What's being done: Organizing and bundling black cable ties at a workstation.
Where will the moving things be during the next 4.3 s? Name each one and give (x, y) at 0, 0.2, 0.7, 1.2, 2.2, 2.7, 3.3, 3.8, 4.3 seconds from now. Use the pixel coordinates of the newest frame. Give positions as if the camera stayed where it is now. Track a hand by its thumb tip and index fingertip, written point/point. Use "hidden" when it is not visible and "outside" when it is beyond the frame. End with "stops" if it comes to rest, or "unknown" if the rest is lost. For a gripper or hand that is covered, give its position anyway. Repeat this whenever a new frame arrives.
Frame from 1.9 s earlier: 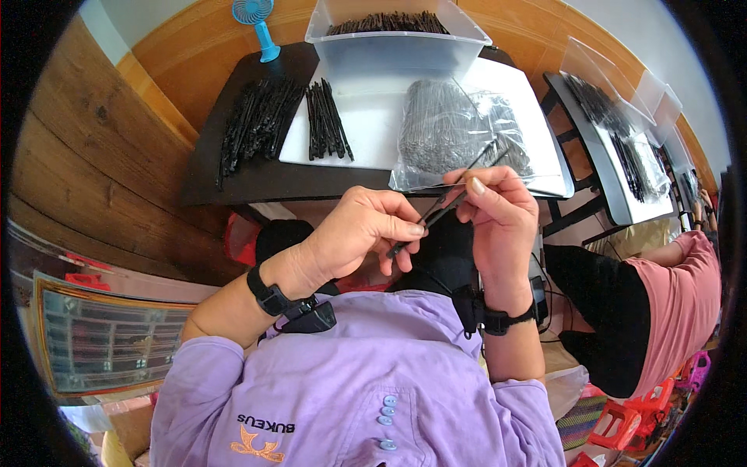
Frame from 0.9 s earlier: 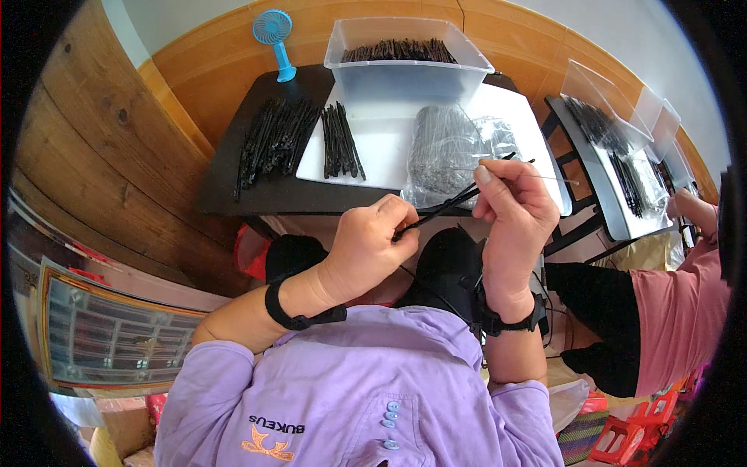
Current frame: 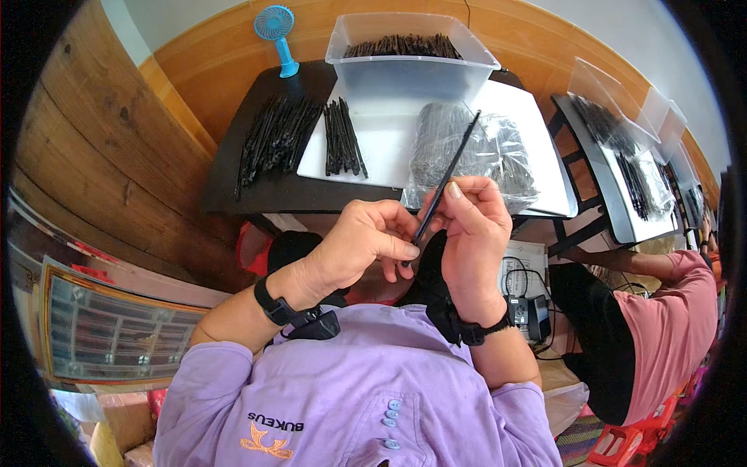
black hinged plastic rib: (445, 184) (461, 189) (473, 185) (472, 188) (459, 192) (443, 195) (444, 199) (445, 205) (446, 206)
thin metal wire: (476, 195) (484, 198) (506, 182) (507, 175) (532, 219) (490, 231) (469, 230) (461, 232) (462, 235)
left hand: (417, 249)/(418, 237) (412, 234)/(412, 229) (424, 238)/(424, 231) (423, 246)/(421, 235) (415, 219)/(416, 217) (417, 226)/(424, 221) (422, 223)/(431, 219) stops
right hand: (456, 186)/(455, 184) (474, 191)/(471, 193) (496, 172)/(493, 175) (498, 165)/(496, 164) (524, 211)/(520, 208) (496, 231)/(495, 228) (483, 232)/(479, 228) (475, 232)/(465, 230) (476, 233)/(464, 234)

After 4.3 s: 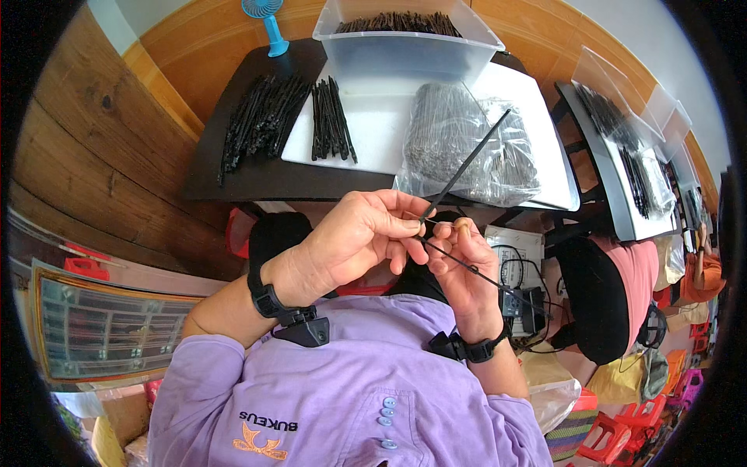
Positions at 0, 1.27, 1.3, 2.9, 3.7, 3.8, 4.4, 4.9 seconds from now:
black hinged plastic rib: (441, 196) (442, 223) (437, 226) (458, 226) (462, 235) (461, 238) (468, 246) (469, 251)
thin metal wire: (458, 226) (504, 246) (504, 247) (493, 249) (485, 261) (487, 262) (491, 270) (492, 275)
left hand: (413, 219)/(426, 212) (415, 250)/(434, 234) (416, 252)/(434, 237) (438, 258)/(434, 258) (443, 258)/(439, 258) (446, 258)/(444, 261) (449, 265)/(440, 276) (450, 272)/(445, 277)
right hand: (473, 225)/(460, 225) (496, 243)/(494, 242) (497, 243)/(494, 243) (482, 252)/(477, 244) (485, 262)/(496, 252) (486, 262)/(499, 254) (487, 272)/(500, 268) (488, 277)/(500, 275)

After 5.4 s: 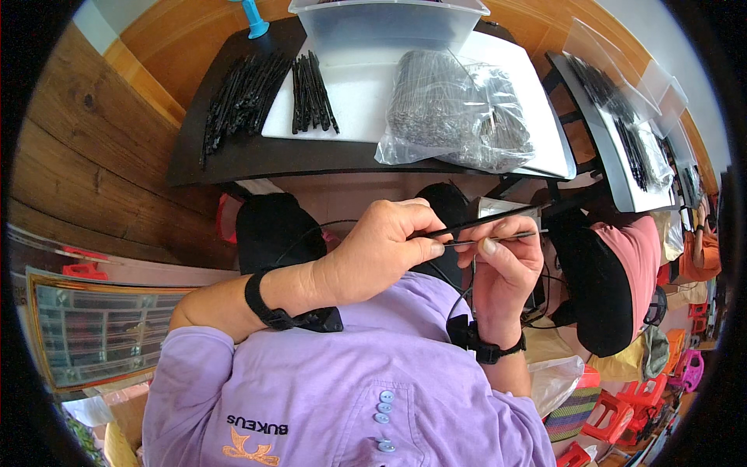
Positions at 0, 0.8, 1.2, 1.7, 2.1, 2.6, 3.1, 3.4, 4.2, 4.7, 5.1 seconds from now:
thin metal wire: (490, 239) (490, 243) (489, 248) (492, 248) (489, 249) (491, 253) (496, 258) (497, 257) (489, 234) stops
left hand: (444, 248)/(445, 243) (439, 247)/(428, 239) (443, 255)/(436, 243) (447, 252)/(437, 247) (446, 249)/(436, 246) (452, 247)/(441, 255) (452, 256)/(444, 265) (450, 253)/(442, 260) (444, 241)/(436, 248) (439, 247)/(431, 240) (439, 243)/(429, 240)
right hand: (489, 240)/(499, 232) (476, 250)/(488, 230) (474, 256)/(483, 237) (472, 254)/(482, 242) (472, 254)/(480, 244) (473, 257)/(487, 254) (474, 263)/(492, 265) (473, 262)/(495, 265) (471, 245)/(493, 238) (475, 238)/(488, 227) (473, 240)/(483, 219)

